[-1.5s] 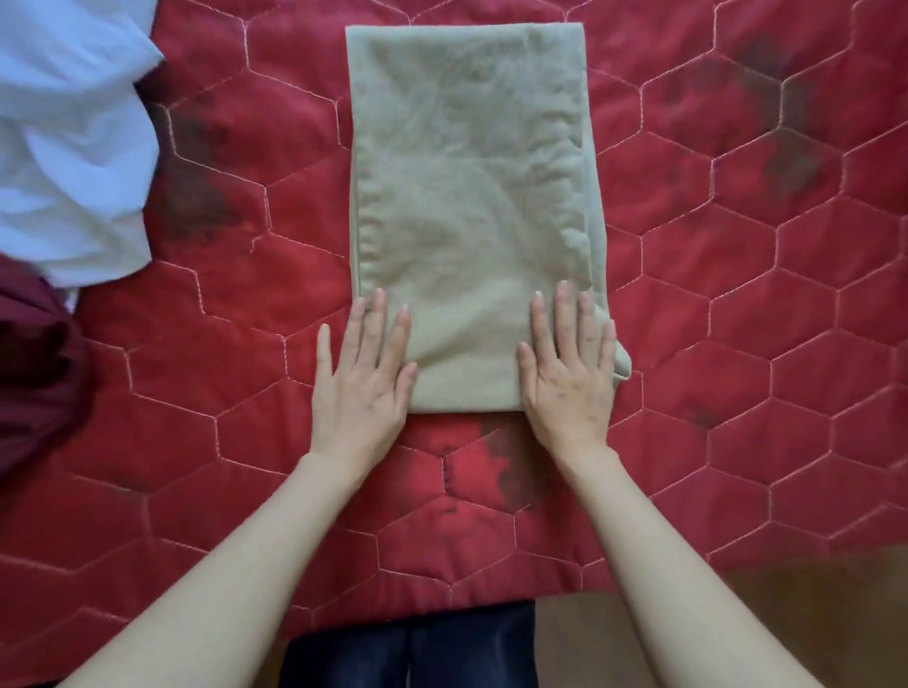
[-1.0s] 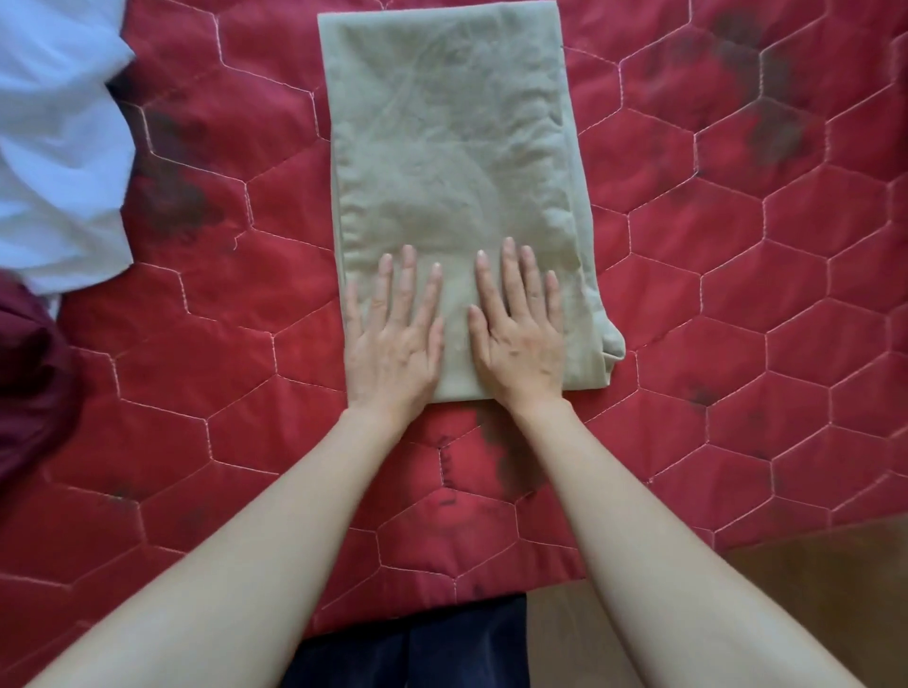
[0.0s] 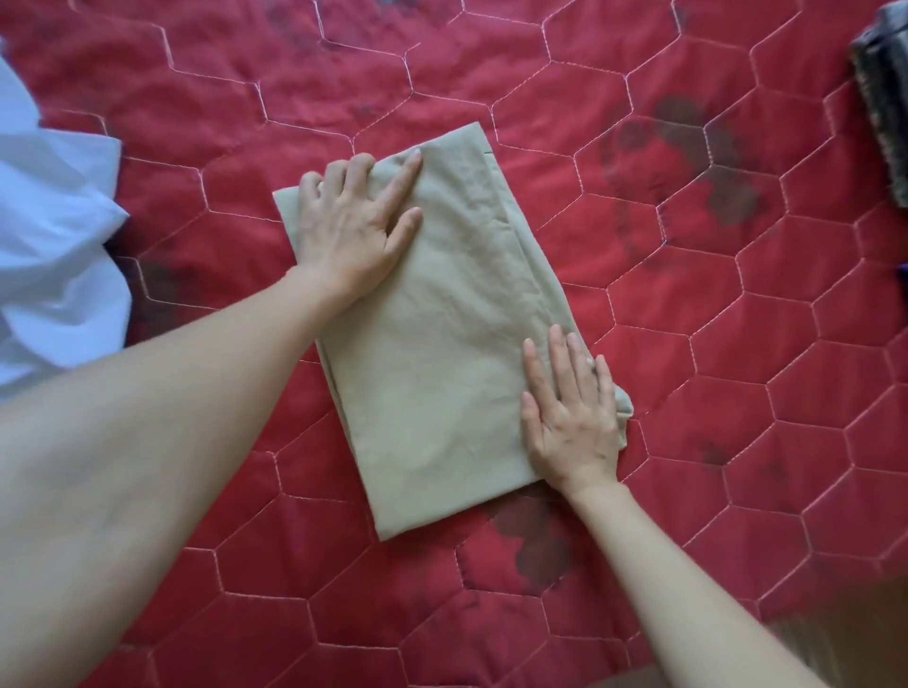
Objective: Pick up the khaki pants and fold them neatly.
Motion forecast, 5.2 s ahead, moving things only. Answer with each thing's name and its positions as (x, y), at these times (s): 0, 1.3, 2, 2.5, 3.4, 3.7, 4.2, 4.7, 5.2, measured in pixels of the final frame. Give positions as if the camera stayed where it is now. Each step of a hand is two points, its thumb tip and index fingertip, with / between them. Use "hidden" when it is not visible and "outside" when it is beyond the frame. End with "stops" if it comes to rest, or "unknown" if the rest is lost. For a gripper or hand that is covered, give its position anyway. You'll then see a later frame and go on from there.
khaki pants: (443, 333) (468, 415) (466, 416) (466, 416) (499, 430) (704, 438) outside outside outside
left hand: (413, 209)/(409, 156) (462, 471)/(469, 412) (354, 373)/(329, 320) (355, 372)/(329, 318) (366, 429)/(335, 368) (567, 428)/(543, 358) outside outside outside
right hand: (532, 387)/(535, 337) (571, 457)/(601, 411) (539, 432)/(573, 386) (597, 353)/(632, 309) (648, 428)/(663, 388) (864, 437)/(883, 394) outside outside outside

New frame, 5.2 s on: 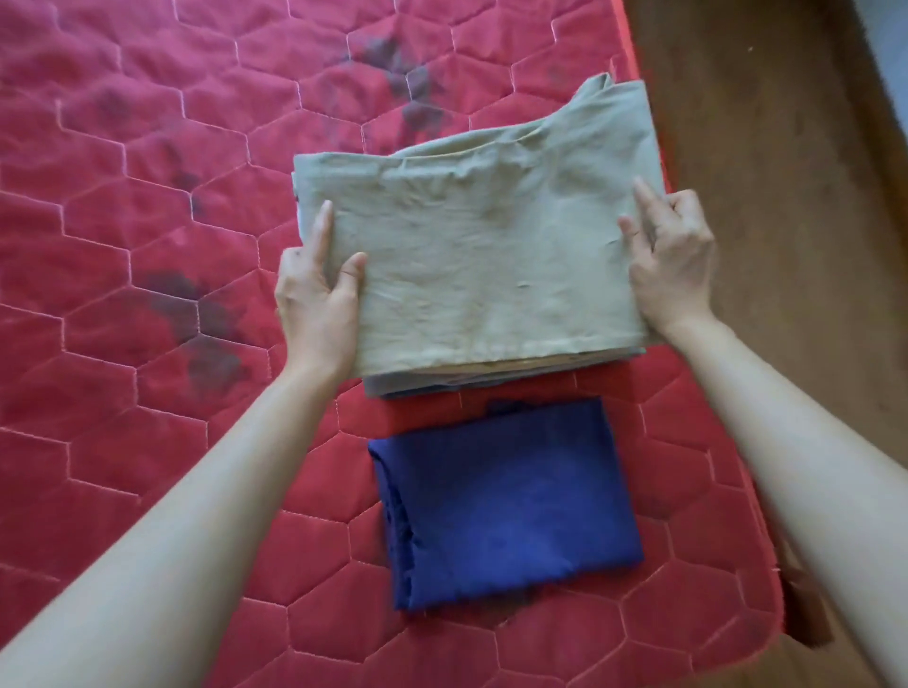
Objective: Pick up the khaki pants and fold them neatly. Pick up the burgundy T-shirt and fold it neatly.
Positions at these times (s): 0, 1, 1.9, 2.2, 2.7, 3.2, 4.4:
khaki pants: (485, 244) (492, 261) stops
left hand: (356, 255)/(319, 201) (377, 280)/(349, 232) (430, 278)/(403, 229) (428, 231)/(416, 185) (347, 316)/(295, 279) (253, 637)/(225, 597) outside
right hand: (626, 218)/(638, 181) (617, 237)/(616, 211) (580, 284)/(612, 248) (473, 235)/(475, 191) (554, 260)/(560, 218) (351, 562)/(341, 527) outside

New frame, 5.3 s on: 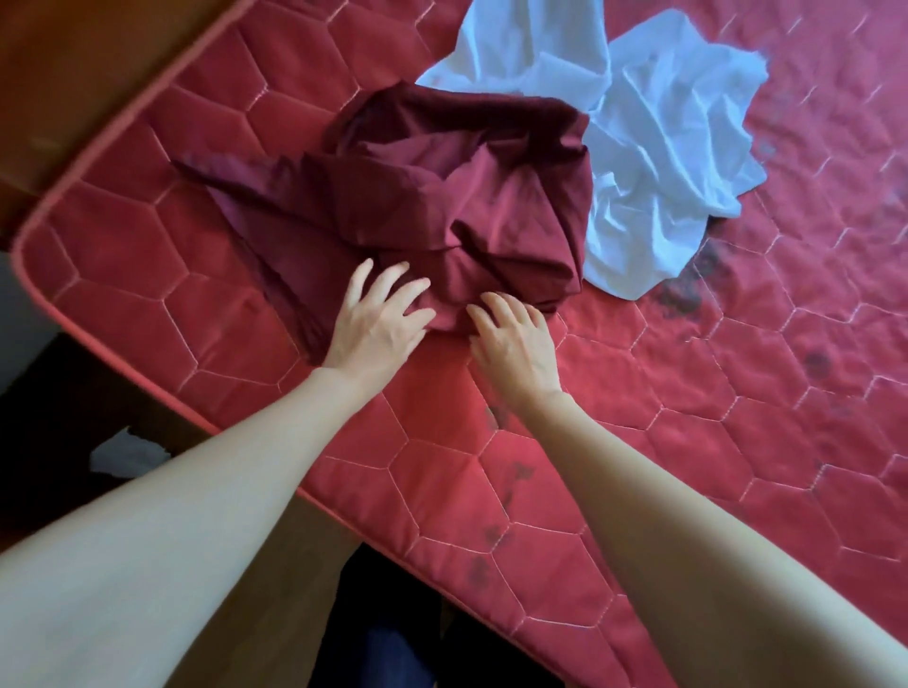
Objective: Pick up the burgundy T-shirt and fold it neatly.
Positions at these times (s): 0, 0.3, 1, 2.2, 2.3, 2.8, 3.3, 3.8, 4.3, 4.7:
left hand: (412, 326)/(420, 312) (415, 267)/(435, 249) unknown
right hand: (481, 337)/(478, 315) (566, 294)/(557, 282) unknown

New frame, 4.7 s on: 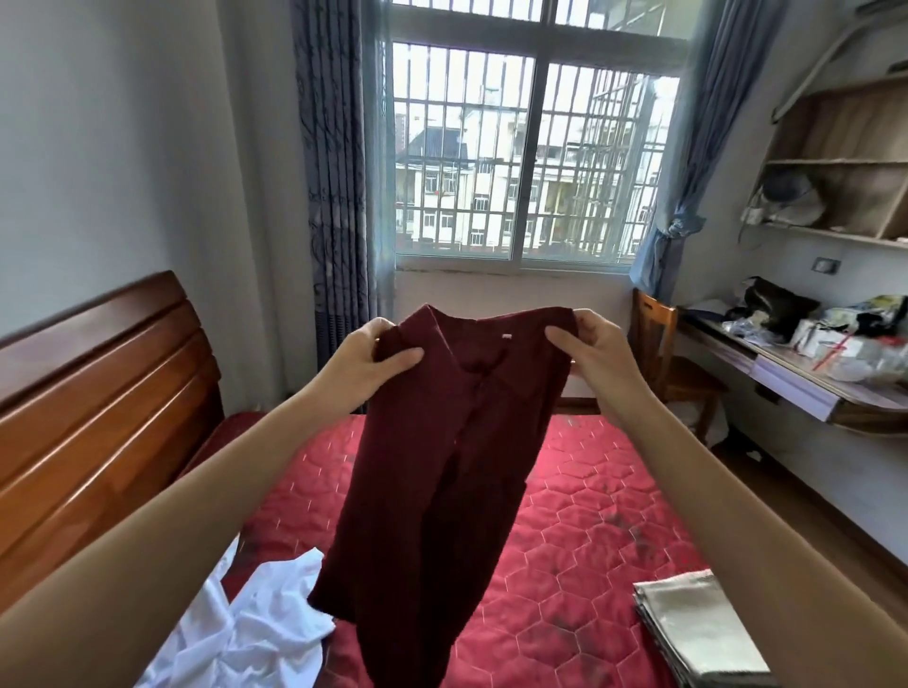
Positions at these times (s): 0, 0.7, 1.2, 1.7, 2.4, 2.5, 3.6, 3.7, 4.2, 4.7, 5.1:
burgundy T-shirt: (443, 482) (488, 500) (486, 501) (444, 489) (427, 511) (429, 510) (466, 465) (469, 471) (508, 585) outside outside
left hand: (420, 355)/(411, 347) (434, 358)/(445, 349) (438, 356)/(450, 357) (441, 323)/(464, 323) (446, 335)/(446, 337) (446, 337)/(440, 339) (451, 459)/(435, 439) (439, 454)/(435, 442) (430, 562)/(428, 560) outside outside
right hand: (545, 334)/(547, 324) (557, 324)/(559, 314) (545, 328)/(548, 319) (448, 325)/(444, 306) (436, 364)/(457, 357) (436, 356)/(466, 356) (472, 335)/(491, 343) (488, 344)/(501, 353) (579, 438)/(590, 443) (768, 566)/(759, 551) (599, 647)/(607, 648)

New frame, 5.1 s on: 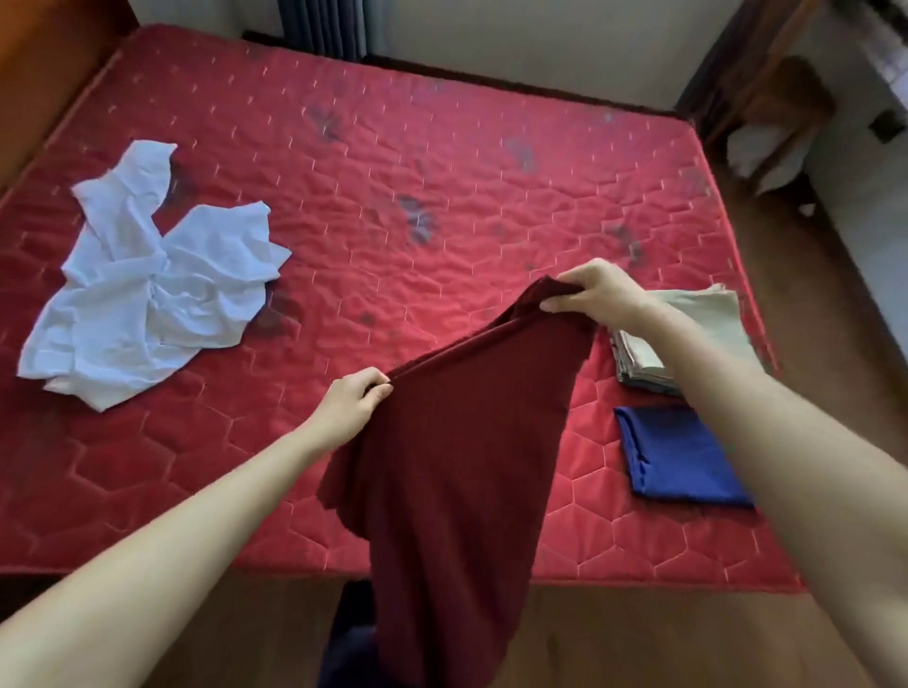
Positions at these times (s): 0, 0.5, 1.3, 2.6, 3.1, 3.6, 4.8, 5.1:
burgundy T-shirt: (461, 475) (452, 377) (440, 370) (452, 377) (454, 382) (457, 387) (457, 396) (457, 396)
left hand: (386, 387)/(388, 394) (399, 303)/(401, 307) (394, 432)/(377, 404) (442, 495)/(437, 499) (416, 496)/(413, 499) (421, 482)/(419, 490) (436, 493)/(427, 463) (430, 397)/(422, 374)
right hand: (540, 308)/(550, 311) (493, 258)/(504, 260) (472, 420)/(486, 396) (550, 502)/(551, 482) (564, 523)/(560, 504) (538, 488)/(547, 493) (498, 482)/(504, 458) (470, 398)/(473, 377)

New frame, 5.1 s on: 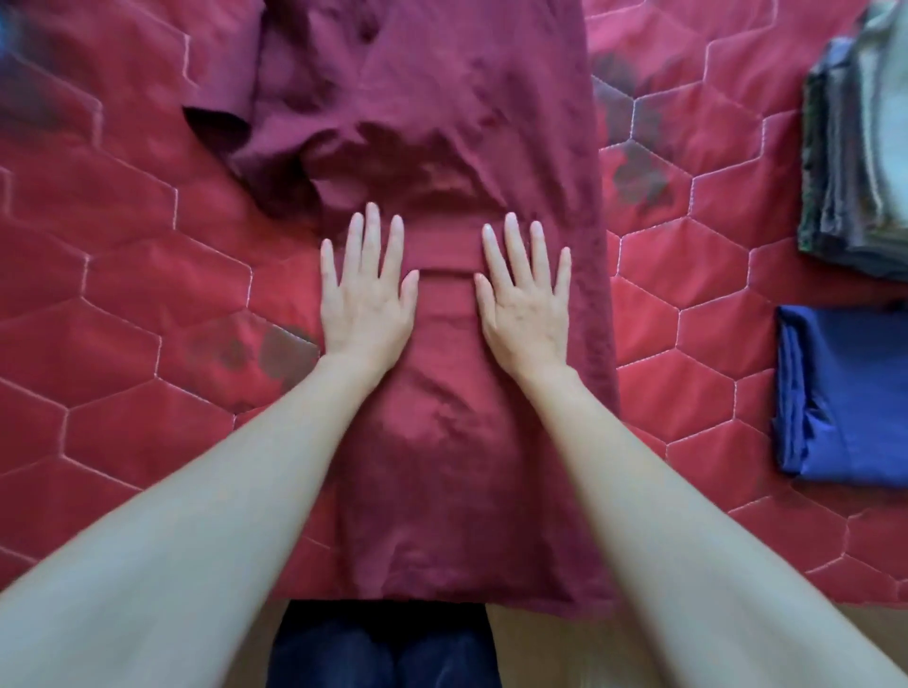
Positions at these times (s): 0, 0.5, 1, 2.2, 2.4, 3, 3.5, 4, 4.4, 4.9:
burgundy T-shirt: (461, 255) (461, 255) (461, 255) (486, 248) (487, 244) (486, 260) (494, 241) (491, 237) (486, 244) (489, 236)
left hand: (406, 276)/(389, 225) (416, 159)/(406, 103) (240, 115)/(227, 84) (214, 73)/(191, 54) (233, 49)/(237, 2) (267, 85)/(287, 77) (160, 71)/(177, 47) (142, 40)/(167, 38) (180, 48)/(187, 48) (177, 37)/(179, 26)
right hand: (486, 280)/(495, 233) (445, 138)/(452, 89) (469, 101)/(486, 52) (278, 174)/(289, 175) (337, 120)/(323, 140) (392, 153)/(402, 153) (277, 168)/(296, 134) (261, 200)/(274, 152) (331, 1)/outside outside

